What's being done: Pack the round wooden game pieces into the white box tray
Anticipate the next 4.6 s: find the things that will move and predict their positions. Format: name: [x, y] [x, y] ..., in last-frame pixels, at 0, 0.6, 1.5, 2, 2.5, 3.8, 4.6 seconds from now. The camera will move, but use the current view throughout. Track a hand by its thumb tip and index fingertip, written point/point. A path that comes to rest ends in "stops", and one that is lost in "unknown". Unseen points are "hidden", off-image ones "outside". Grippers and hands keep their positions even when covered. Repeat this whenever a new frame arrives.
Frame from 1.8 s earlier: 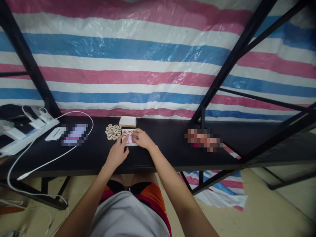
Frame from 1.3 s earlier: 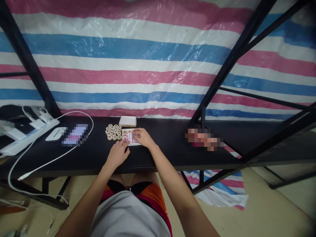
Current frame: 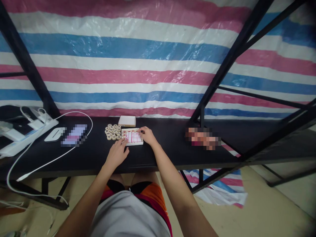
round wooden game piece: [114, 137] [114, 137] [114, 137] [112, 139] [113, 140] [138, 140] [137, 141]
left hand: [127, 147]/[128, 141] [119, 146]/[129, 144] [111, 140]/[113, 135] [110, 143]/[111, 139] [113, 142]/[112, 139] [138, 141]/[140, 141] [138, 142]/[138, 141]
right hand: [140, 133]/[137, 132] [142, 131]/[139, 130] [140, 133]/[137, 132] [138, 134]/[136, 132] [138, 133]/[136, 131] [141, 126]/[137, 130] [138, 131]/[137, 131]

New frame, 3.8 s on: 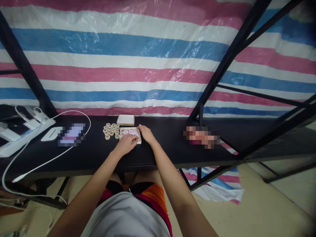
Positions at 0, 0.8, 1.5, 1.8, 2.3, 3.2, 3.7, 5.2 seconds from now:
round wooden game piece: [107, 137] [107, 137] [107, 137] [107, 137] [107, 137] [112, 139] [132, 139] [135, 140]
left hand: [137, 140]/[139, 140] [137, 141]/[137, 140] [137, 141]/[138, 138] [137, 140]/[138, 137] [110, 141]/[111, 139] [112, 141]/[111, 139] [134, 141]/[135, 140] [115, 138]/[118, 135]
right hand: [140, 125]/[136, 129] [137, 130]/[135, 130] [136, 131]/[135, 133] [137, 131]/[135, 132] stops

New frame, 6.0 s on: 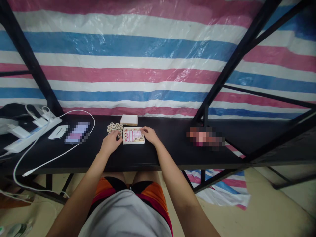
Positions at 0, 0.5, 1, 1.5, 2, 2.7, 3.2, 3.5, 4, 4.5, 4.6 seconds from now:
round wooden game piece: [119, 136] [131, 139] stops
round wooden game piece: hidden [110, 134] hidden hidden hidden [110, 133] [110, 134] [126, 139] stops
round wooden game piece: hidden hidden hidden hidden hidden [115, 134] [115, 134] [115, 134] [115, 134] [120, 133] [127, 137]
left hand: [121, 137]/[121, 135] [129, 140]/[131, 140] [115, 135]/[121, 134] [114, 135]/[119, 139] [114, 135]/[118, 137] [114, 138]/[115, 134] [113, 136]/[112, 133] [128, 139]/[130, 139] [115, 137]/[117, 133] [122, 135]/[123, 133] [128, 138]/[129, 137]

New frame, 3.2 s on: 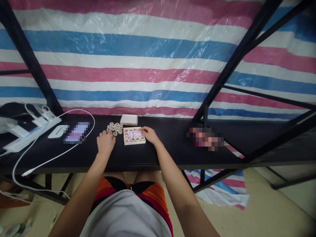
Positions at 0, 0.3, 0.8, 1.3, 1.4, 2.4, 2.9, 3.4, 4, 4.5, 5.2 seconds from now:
round wooden game piece: [110, 134] [126, 139] stops
round wooden game piece: [115, 134] [115, 134] [115, 134] [120, 133] [127, 137] stops
round wooden game piece: [120, 132] [120, 132] [120, 132] hidden hidden [120, 133] [121, 134] [121, 137] [130, 135] [132, 135] [132, 137]
left hand: [112, 136]/[112, 133] [128, 139]/[130, 139] [115, 137]/[117, 133] [122, 134]/[123, 133] [128, 138]/[129, 137] [120, 136]/[122, 132] [119, 138]/[120, 134] [122, 138]/[120, 139] [131, 136]/[133, 134] [132, 137]/[135, 138] [135, 138]/[136, 138]

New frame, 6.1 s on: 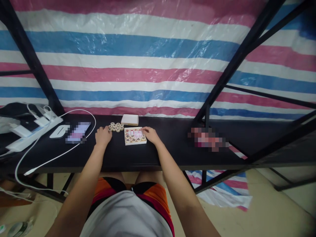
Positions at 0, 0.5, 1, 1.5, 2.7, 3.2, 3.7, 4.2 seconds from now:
round wooden game piece: [109, 130] [110, 131] [132, 132] [136, 136] stops
round wooden game piece: [110, 127] [110, 127] [110, 127] [110, 127] [110, 128] [101, 127] [110, 130] [142, 135]
left hand: [110, 131]/[109, 128] [111, 132]/[108, 131] [134, 134]/[134, 133] [137, 136]/[137, 137] [114, 131]/[113, 128] [104, 128]/[102, 124] [111, 132]/[110, 131] [142, 136]/[143, 138]

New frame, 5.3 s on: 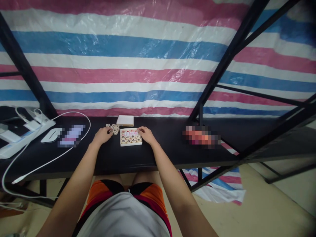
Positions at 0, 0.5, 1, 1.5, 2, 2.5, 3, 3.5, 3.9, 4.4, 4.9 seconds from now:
round wooden game piece: [108, 125] [109, 128] [122, 132] [122, 133] stops
round wooden game piece: [116, 132] [116, 132] hidden hidden hidden hidden [115, 132] [114, 132] [127, 134] stops
left hand: [112, 133]/[113, 130] [112, 129]/[111, 128] [124, 133]/[125, 133] [124, 134]/[125, 133] [123, 133]/[124, 133] [125, 134]/[126, 135] [112, 131]/[114, 129] [116, 133]/[116, 134] [130, 134]/[130, 135] [130, 134]/[130, 137] [119, 129]/[121, 128]

